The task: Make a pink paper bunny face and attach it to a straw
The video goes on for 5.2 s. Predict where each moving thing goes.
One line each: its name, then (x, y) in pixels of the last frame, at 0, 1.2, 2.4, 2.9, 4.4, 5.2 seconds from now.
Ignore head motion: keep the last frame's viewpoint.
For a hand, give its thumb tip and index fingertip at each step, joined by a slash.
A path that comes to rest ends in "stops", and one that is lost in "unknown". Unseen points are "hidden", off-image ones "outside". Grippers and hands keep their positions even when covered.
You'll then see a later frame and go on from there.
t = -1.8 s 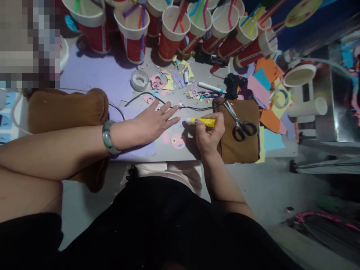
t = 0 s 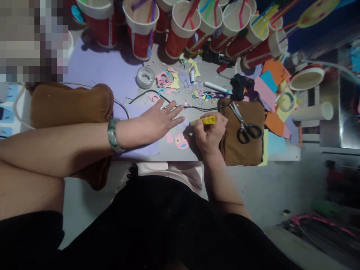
yellow glue stick: (206, 121) (211, 123) (202, 122) (213, 123) (192, 127) (222, 128)
left hand: (168, 124)/(183, 118) (167, 123)/(183, 119) (168, 123)/(183, 119) (168, 123)/(183, 119) (170, 132)/(184, 121) (174, 118)/(180, 117)
right hand: (197, 120)/(199, 120) (202, 122)/(203, 121) (194, 121)/(196, 120) (203, 121)/(204, 120) (186, 126)/(188, 125) (223, 125)/(217, 118)

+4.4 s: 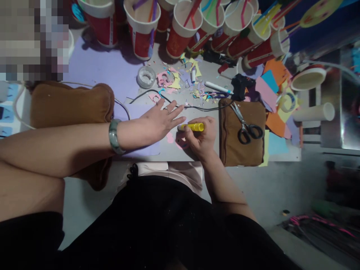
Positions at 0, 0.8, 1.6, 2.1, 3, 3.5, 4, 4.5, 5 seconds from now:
yellow glue stick: (193, 127) (231, 133) (244, 122) (242, 130) (225, 124) (236, 125) stops
pink paper bunny face: (181, 141) (181, 141) (181, 141) (181, 141) (181, 141) (181, 141) (181, 142) (209, 117) (201, 88)
left hand: (171, 132)/(185, 121) (174, 118)/(181, 117) (174, 98)/(180, 96) (177, 105)/(182, 104) (196, 83)/(202, 73) (196, 101)/(230, 47) (192, 87)/(215, 48) (212, 120)/(202, 109) (193, 88)/(189, 87)
right hand: (186, 127)/(189, 125) (224, 125)/(218, 118) (214, 115)/(222, 111) (214, 124)/(237, 108) (206, 117)/(213, 106) (184, 135)/(183, 131) (182, 137)/(187, 139) (215, 113)/(220, 107) (184, 117)/(182, 115)

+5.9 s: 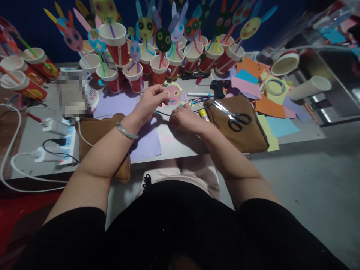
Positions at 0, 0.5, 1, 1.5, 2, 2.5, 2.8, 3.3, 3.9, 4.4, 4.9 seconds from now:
pink paper bunny face: (174, 94) (173, 94) (173, 95) (173, 95) (182, 112) (183, 118) (182, 120) (181, 120) (181, 120) (179, 115) (180, 115)
purple paper bunny ear: hidden hidden hidden hidden (189, 98) (183, 105) (182, 108) (180, 108) (181, 106) (179, 102) (179, 104)
left hand: (168, 98)/(165, 97) (168, 98)/(165, 97) (170, 97)/(165, 97) (170, 98)/(165, 97) (180, 111)/(175, 110) (181, 115)/(177, 118) (180, 118)/(177, 119) (180, 118)/(176, 116) (180, 117)/(177, 116) (178, 111)/(175, 112) (178, 112)/(175, 112)
right hand: (173, 124)/(171, 125) (173, 123)/(171, 126) (172, 124)/(171, 124) (174, 119)/(175, 122) (189, 91)/(194, 94) (180, 100)/(188, 96) (180, 105)/(186, 95) (180, 107)/(185, 94) (182, 103)/(184, 94) (181, 106)/(184, 95) (178, 109)/(181, 96)

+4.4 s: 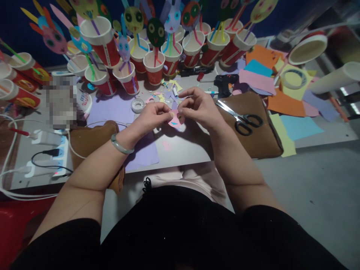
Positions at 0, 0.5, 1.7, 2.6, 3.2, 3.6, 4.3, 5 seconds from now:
pink paper bunny face: (176, 120) (177, 120) (176, 121) (173, 107) (174, 108) (174, 108) (173, 107) (173, 112)
purple paper bunny ear: (174, 106) (174, 108) (174, 109) (174, 121) (175, 122) (175, 122) (175, 121) (169, 98)
left hand: (174, 116)/(170, 117) (175, 117)/(171, 117) (177, 114)/(172, 118) (173, 113)/(171, 108) (172, 116)/(171, 115) (174, 117)/(172, 115) (173, 117)/(172, 111) (180, 109)/(170, 111)
right hand: (176, 111)/(180, 98) (173, 114)/(177, 99) (172, 114)/(178, 98) (178, 112)/(177, 113) (178, 113)/(178, 114) (176, 113)/(177, 115) (177, 112)/(177, 113) (172, 111)/(178, 100)

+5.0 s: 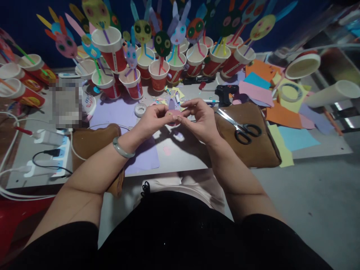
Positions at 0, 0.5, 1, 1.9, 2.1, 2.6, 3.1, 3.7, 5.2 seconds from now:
pink paper bunny face: (175, 119) (167, 112) (168, 111) (168, 115) (168, 115) (169, 115) (170, 118) (174, 125) (173, 128)
purple paper bunny ear: (172, 105) (161, 99) (160, 100) (163, 101) (163, 101) (164, 102) (165, 105) (167, 114) (167, 115)
purple paper bunny ear: hidden hidden hidden hidden hidden (176, 132) (179, 125) (182, 113) (178, 115)
left hand: (183, 116)/(173, 117) (169, 110)/(162, 111) (168, 111)/(166, 107) (170, 114)/(165, 111) (170, 115)/(166, 111) (170, 116)/(167, 112) (172, 117)/(170, 115) (176, 122)/(171, 122) (176, 121)/(170, 125)
right hand: (175, 118)/(181, 107) (179, 123)/(181, 125) (177, 130)/(176, 132) (177, 132)/(176, 133) (178, 132)/(178, 134) (179, 134)/(176, 134) (180, 128)/(181, 128) (180, 109)/(186, 111) (180, 106)/(180, 110)

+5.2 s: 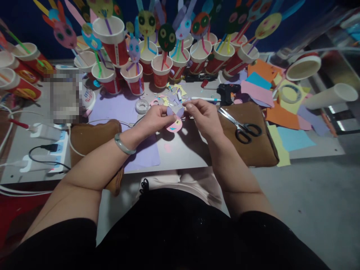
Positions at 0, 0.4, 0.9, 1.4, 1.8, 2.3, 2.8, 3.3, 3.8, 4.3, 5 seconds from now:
pink paper bunny face: (175, 125) (174, 125) (174, 125) (173, 125) (172, 125) (173, 125) (171, 125) (173, 124) (175, 132) stops
left hand: (178, 119)/(172, 122) (177, 119)/(172, 121) (177, 114)/(171, 121) (178, 117)/(172, 119) (175, 116)/(170, 120) (176, 114)/(171, 118) (173, 116)/(169, 119) (178, 111)/(171, 119) (168, 97)/(167, 97) (189, 138)/(181, 139) (183, 157)/(184, 137)
right hand: (184, 103)/(183, 108) (179, 107)/(184, 114) (176, 116)/(182, 120) (175, 116)/(182, 120) (173, 117)/(180, 119) (177, 117)/(181, 119) (175, 118)/(180, 119) (176, 118)/(182, 119) (183, 127)/(188, 124) (211, 135)/(211, 133) (212, 114)/(212, 114)

